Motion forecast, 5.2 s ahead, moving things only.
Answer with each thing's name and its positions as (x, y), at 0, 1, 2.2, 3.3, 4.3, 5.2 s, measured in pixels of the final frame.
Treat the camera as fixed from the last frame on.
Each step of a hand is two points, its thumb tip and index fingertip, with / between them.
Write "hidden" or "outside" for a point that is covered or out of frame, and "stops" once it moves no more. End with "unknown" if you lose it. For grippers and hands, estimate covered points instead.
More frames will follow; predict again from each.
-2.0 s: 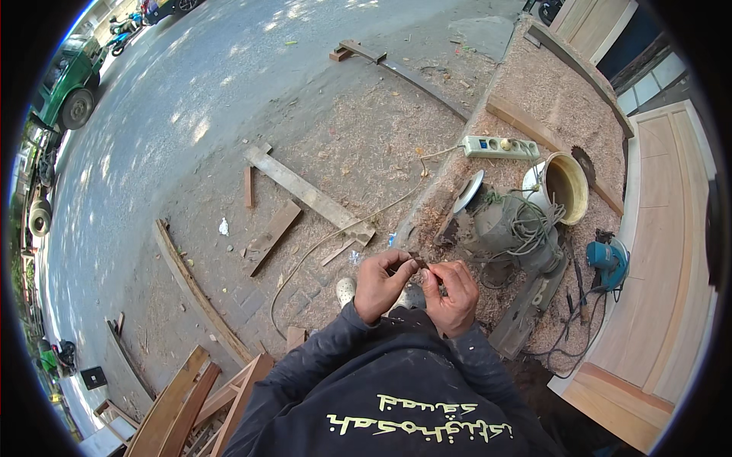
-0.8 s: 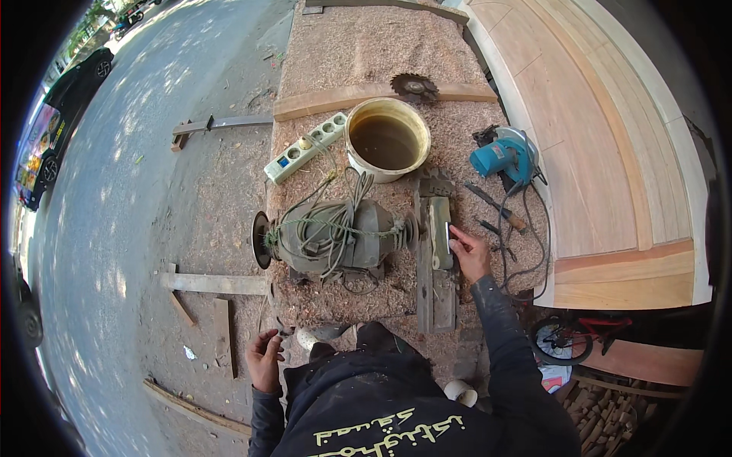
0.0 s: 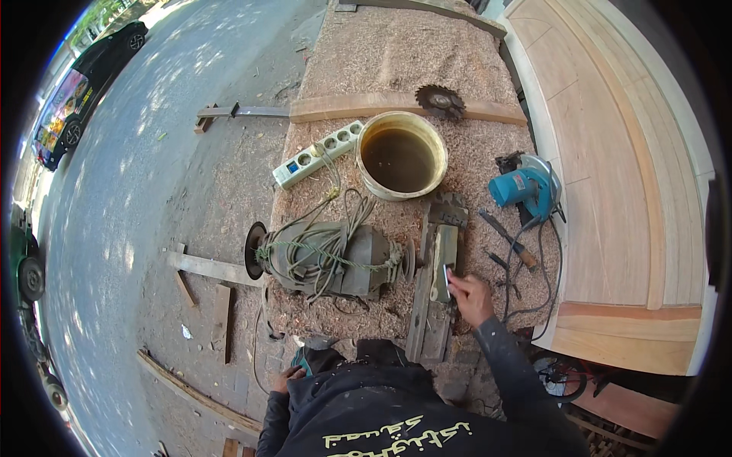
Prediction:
small flat metal planer blade: (446, 279) (452, 233) (403, 160) (430, 316) (253, 340) (261, 339)
left hand: (304, 368)/(300, 364) (307, 366)/(307, 363) (305, 377)/(302, 377) (269, 338)/(277, 347) (257, 340)/(268, 343) (261, 340)/(271, 340)
right hand: (451, 274)/(449, 257) (455, 251)/(454, 236) (410, 166)/(414, 165) (433, 324)/(438, 314) (258, 349)/(252, 343) (266, 347)/(261, 342)

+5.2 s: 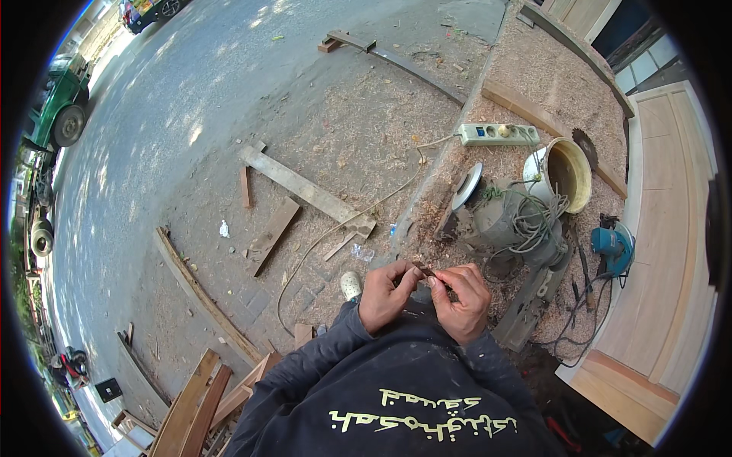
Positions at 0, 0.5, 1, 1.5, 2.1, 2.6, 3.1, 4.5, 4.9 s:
small flat metal planer blade: (424, 271) (430, 285) (436, 289) (430, 289) (429, 294) (428, 293) (432, 268) (439, 219) (436, 223)
left hand: (417, 271)/(419, 276) (417, 280)/(421, 287) (420, 281)/(425, 289) (423, 289)/(426, 288) (423, 294)/(430, 293) (420, 298)/(429, 293) (423, 271)/(425, 271) (439, 228)/(435, 231) (439, 224)/(434, 225)
right hand: (437, 280)/(441, 273) (436, 295)/(443, 265) (432, 308)/(434, 273) (444, 299)/(440, 288) (445, 300)/(441, 300) (437, 298)/(439, 300) (451, 274)/(444, 268) (447, 215)/(443, 210) (442, 213)/(436, 210)

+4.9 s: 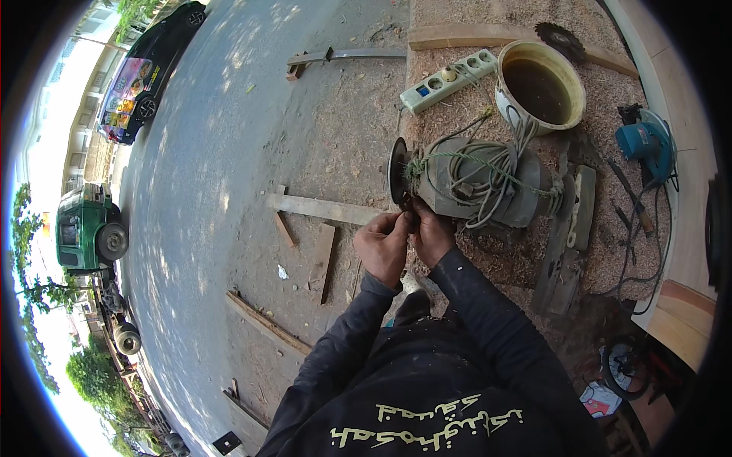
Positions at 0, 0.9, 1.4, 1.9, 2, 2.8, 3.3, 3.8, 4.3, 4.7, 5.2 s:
small flat metal planer blade: (408, 214) (410, 212) (409, 211) (405, 212) (405, 211) (400, 214) (399, 217) (398, 221) (397, 223) (396, 225) (393, 243)
left hand: (405, 217)/(405, 218) (407, 215)/(407, 217) (406, 217)/(407, 221) (405, 221)/(406, 221) (405, 222)/(405, 221) (403, 229)/(404, 228) (402, 234)/(404, 237) (401, 239)/(403, 241) (400, 244)/(401, 243) (398, 248)/(399, 246) (376, 260)/(379, 257)
right hand: (414, 199)/(407, 199) (415, 198)/(410, 197) (414, 200)/(408, 194) (415, 198)/(411, 197) (415, 197)/(410, 196) (411, 201)/(407, 198) (410, 202)/(406, 210) (408, 206)/(405, 215) (406, 210)/(405, 219) (405, 213)/(404, 222) (400, 242)/(401, 244)

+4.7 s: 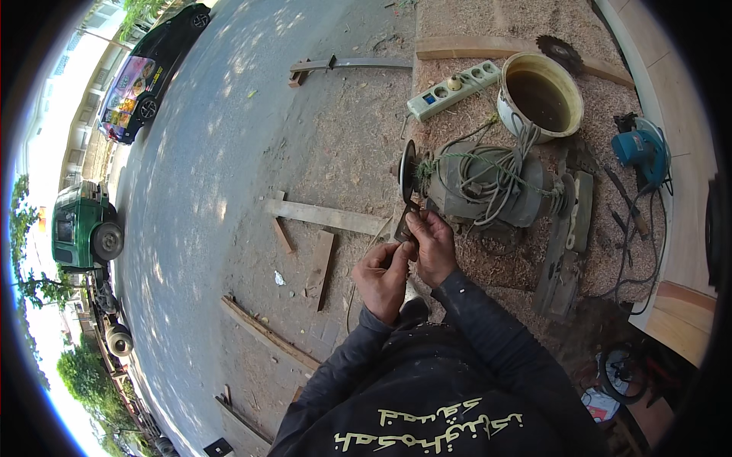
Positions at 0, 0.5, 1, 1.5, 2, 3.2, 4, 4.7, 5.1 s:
small flat metal planer blade: (404, 226) (402, 242) (401, 272) (411, 281) (415, 282) (381, 256) (384, 269) (518, 269) (590, 160)
left hand: (406, 248)/(407, 246) (384, 259)/(386, 256) (383, 270)/(388, 267) (392, 276)/(397, 273) (396, 277)/(401, 274) (375, 262)/(382, 261) (379, 270)/(385, 270) (377, 284)/(378, 288) (393, 310)/(391, 318)
right hand: (412, 214)/(412, 224) (409, 242)/(409, 244) (411, 273)/(406, 273) (422, 275)/(418, 277) (423, 277)/(422, 280) (388, 271)/(392, 263) (378, 280)/(377, 275) (524, 279)/(529, 273) (600, 175)/(601, 172)

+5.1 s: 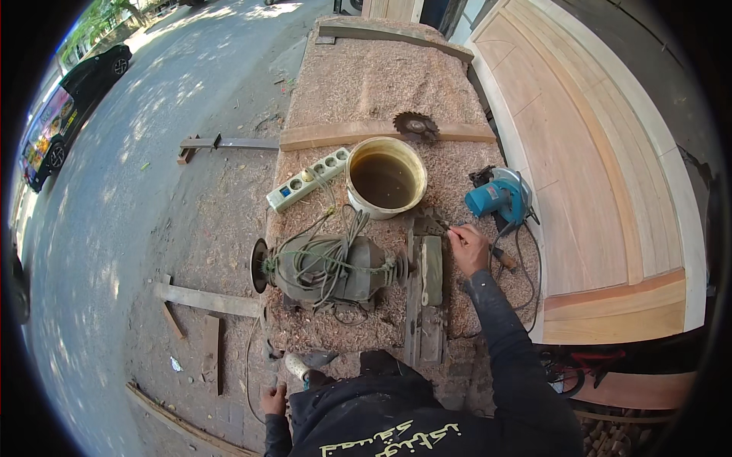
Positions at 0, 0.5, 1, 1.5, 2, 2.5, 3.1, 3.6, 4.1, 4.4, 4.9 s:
small flat metal planer blade: (441, 223) (472, 284) (465, 286) (467, 285) (474, 270) (384, 183) (427, 224) (446, 259) (441, 253) (445, 275) (444, 234)
left hand: (282, 383)/(283, 391) (308, 400)/(306, 399) (309, 391)/(308, 391) (310, 392)/(307, 393) (315, 392)/(311, 394) (324, 404)/(321, 406) (315, 403)/(317, 403) (305, 393)/(305, 392) (316, 412)/(310, 408) (322, 417)/(321, 414) (333, 392)/(334, 392)
right hand: (453, 233)/(454, 231) (477, 248)/(476, 242) (468, 294)/(469, 288) (471, 290)/(472, 284) (475, 270)/(471, 268) (385, 186)/(390, 185) (431, 225)/(421, 215) (443, 274)/(442, 257) (445, 265)/(441, 250) (441, 280)/(439, 266) (439, 260)/(438, 246)

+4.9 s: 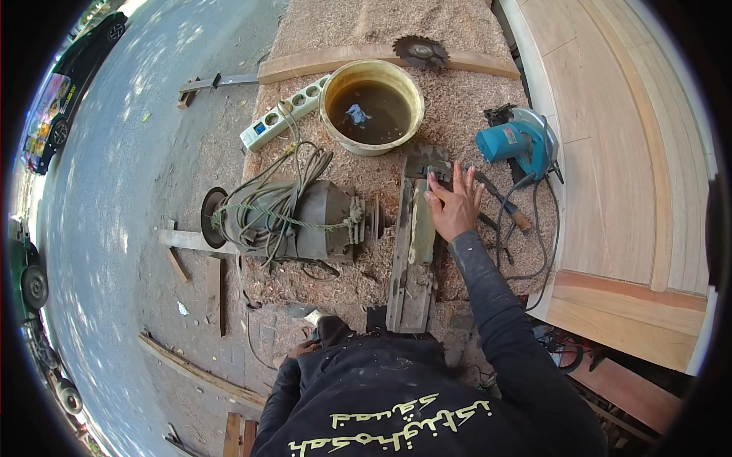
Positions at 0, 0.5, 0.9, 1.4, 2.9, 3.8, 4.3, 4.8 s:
small flat metal planer blade: (431, 178) (424, 241) (421, 227) (425, 183) (418, 212) (432, 194) (417, 233) (424, 174)
left hand: (317, 345)/(320, 343) (315, 349)/(314, 344) (313, 350)/(311, 344) (316, 326)/(314, 322) (313, 346)/(313, 338) (317, 345)/(318, 341) stops
right hand: (426, 208)/(426, 191) (424, 245)/(421, 228) (422, 235)/(419, 219) (422, 208)/(420, 192) (432, 214)/(436, 217) (430, 204)/(429, 182) (428, 239)/(417, 221) (431, 203)/(418, 186)

